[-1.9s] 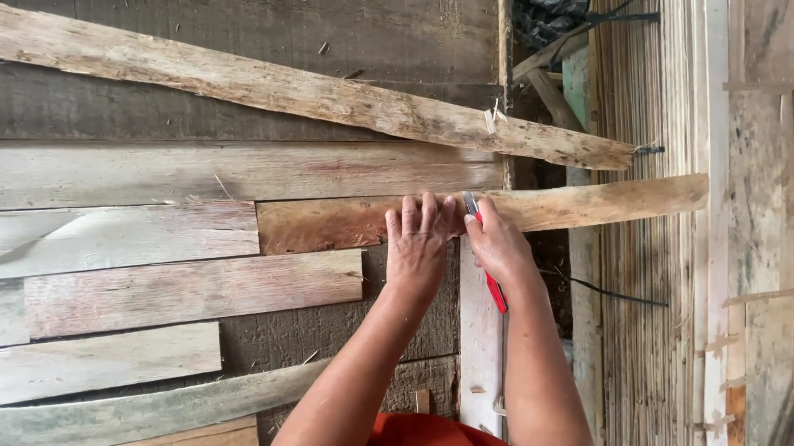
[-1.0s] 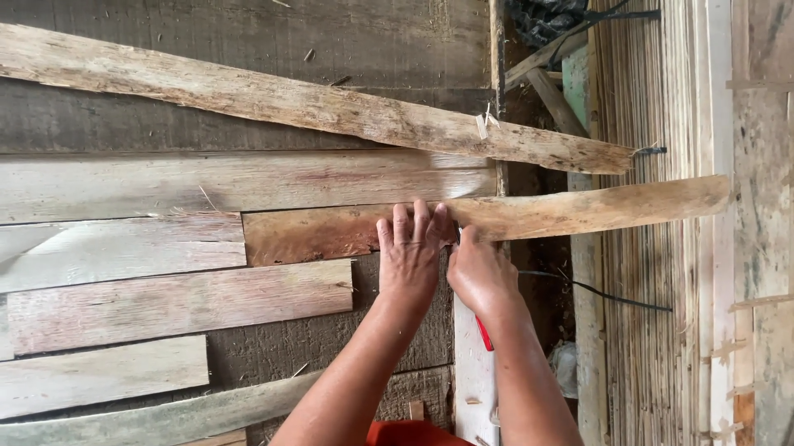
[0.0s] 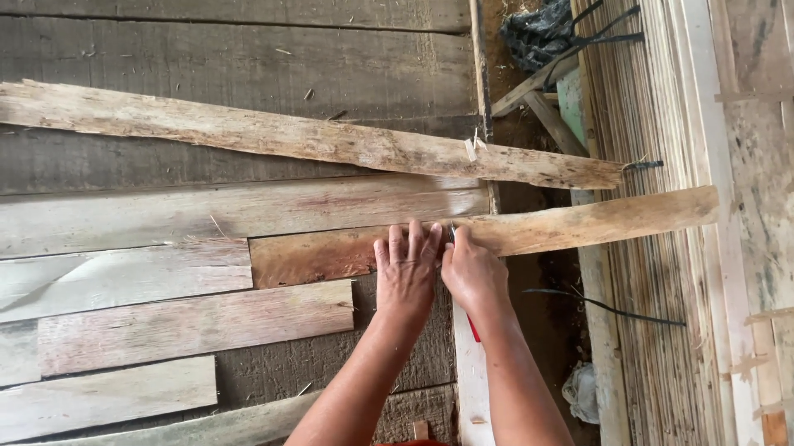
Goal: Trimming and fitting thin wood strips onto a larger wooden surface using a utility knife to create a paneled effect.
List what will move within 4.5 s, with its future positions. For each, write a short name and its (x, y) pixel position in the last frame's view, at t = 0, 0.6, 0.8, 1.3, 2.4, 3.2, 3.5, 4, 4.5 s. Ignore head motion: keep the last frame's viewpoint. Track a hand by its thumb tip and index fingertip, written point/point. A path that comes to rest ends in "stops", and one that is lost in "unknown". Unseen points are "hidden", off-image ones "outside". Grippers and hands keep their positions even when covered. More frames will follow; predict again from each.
red utility knife: (464, 285) (469, 314) (467, 329) (460, 273) (471, 313) (464, 284) (470, 288) (472, 316) (466, 328)
left hand: (407, 278)/(434, 228) (411, 276)/(434, 229) (428, 265)/(433, 229) (407, 281)/(434, 229) (417, 277)/(435, 231) (409, 287)/(435, 231) (414, 285)/(435, 232) (418, 275)/(434, 233) (414, 277)/(435, 227)
right hand: (449, 246)/(457, 248) (458, 270)/(464, 259) (460, 287)/(462, 278) (448, 247)/(455, 250) (459, 268)/(459, 266) (448, 250)/(457, 254) (449, 245)/(458, 251) (462, 273)/(462, 267) (456, 293)/(462, 287)

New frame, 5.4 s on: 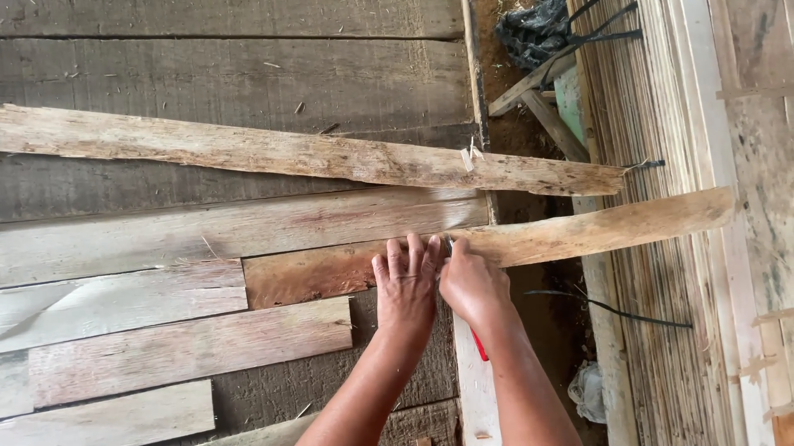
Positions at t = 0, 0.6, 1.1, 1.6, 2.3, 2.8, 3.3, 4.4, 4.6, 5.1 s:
red utility knife: (468, 304) (466, 335) (504, 299) (484, 314) (510, 302) (457, 279) (466, 292) (484, 283) (515, 290) (522, 281)
tan wood veneer strip: (591, 232) (591, 232) (590, 231) (668, 219) (588, 225) (585, 225) (585, 225) (585, 225) (585, 225) (660, 184)
left hand: (412, 298)/(431, 242) (424, 285)/(430, 244) (406, 286)/(431, 240) (406, 292)/(431, 242) (413, 282)/(430, 232) (415, 283)/(425, 234) stops
right hand: (448, 259)/(455, 259) (448, 295)/(455, 284) (526, 269)/(523, 252) (495, 289)/(502, 260) (518, 270)/(515, 273) (445, 253)/(453, 256) (445, 248)/(455, 252) (466, 243)/(471, 251) (501, 250)/(520, 250) (515, 245)/(534, 250)

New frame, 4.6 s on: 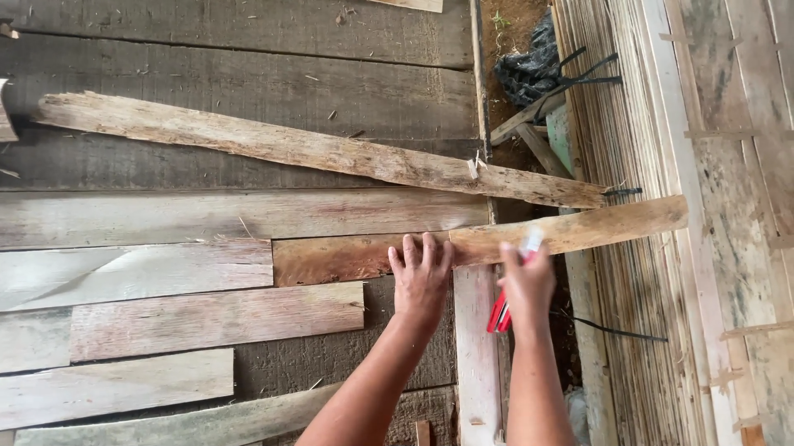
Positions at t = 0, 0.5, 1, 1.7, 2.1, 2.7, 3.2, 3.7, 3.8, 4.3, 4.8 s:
red utility knife: (512, 285) (520, 274) (441, 261) (519, 276) (509, 260) (533, 303) (456, 411) (471, 330) (465, 319) (460, 321) (458, 334)
tan wood veneer strip: (571, 232) (636, 193) (284, 200) (548, 185) (573, 162) (620, 201) (416, 298) (366, 301) stops
left hand: (426, 282)/(446, 248) (425, 280)/(436, 243) (433, 283)/(441, 262) (419, 273)/(439, 234) (419, 275)/(438, 235) (418, 271)/(438, 235) (397, 247)/(407, 207) (440, 275)/(430, 242) (443, 270)/(431, 241) stops
right hand: (502, 249)/(517, 251) (515, 241)/(530, 247) (475, 237)/(486, 237) (514, 243)/(530, 246) (501, 231)/(508, 233) (525, 270)/(536, 276) (431, 392)/(439, 359) (468, 292)/(465, 294) (461, 286)/(461, 286) (454, 283)/(456, 287) (451, 278)/(450, 284)

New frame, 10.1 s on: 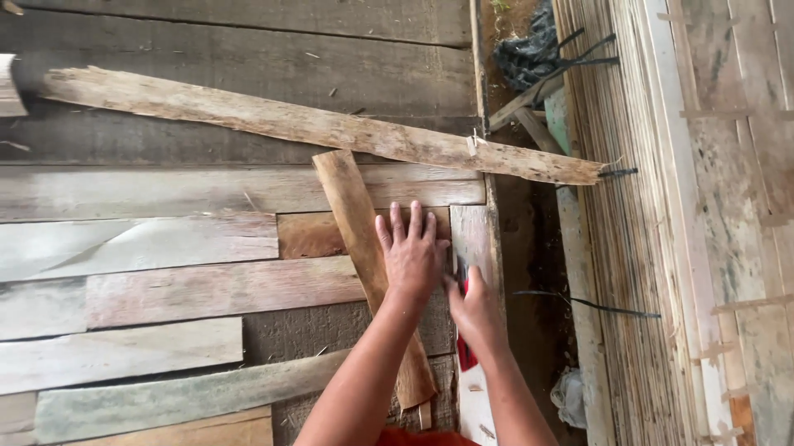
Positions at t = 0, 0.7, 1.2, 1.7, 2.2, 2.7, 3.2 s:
red utility knife: (464, 312) (424, 362) (442, 379) (405, 248) (409, 245) (425, 276) (388, 366)
tan wood veneer strip: (372, 276) (379, 274) (362, 388) stops
left hand: (447, 245)/(433, 216) (343, 310)/(340, 281) (294, 317)/(283, 278) (288, 254)/(271, 217) (304, 252)/(274, 216) (292, 259)/(262, 223) (369, 433)/(377, 422)
right hand: (446, 278)/(458, 280) (380, 356)/(419, 307) (436, 399)/(422, 352) (386, 253)/(398, 226) (386, 253)/(400, 227) (414, 275)/(410, 270) (388, 397)/(389, 388)

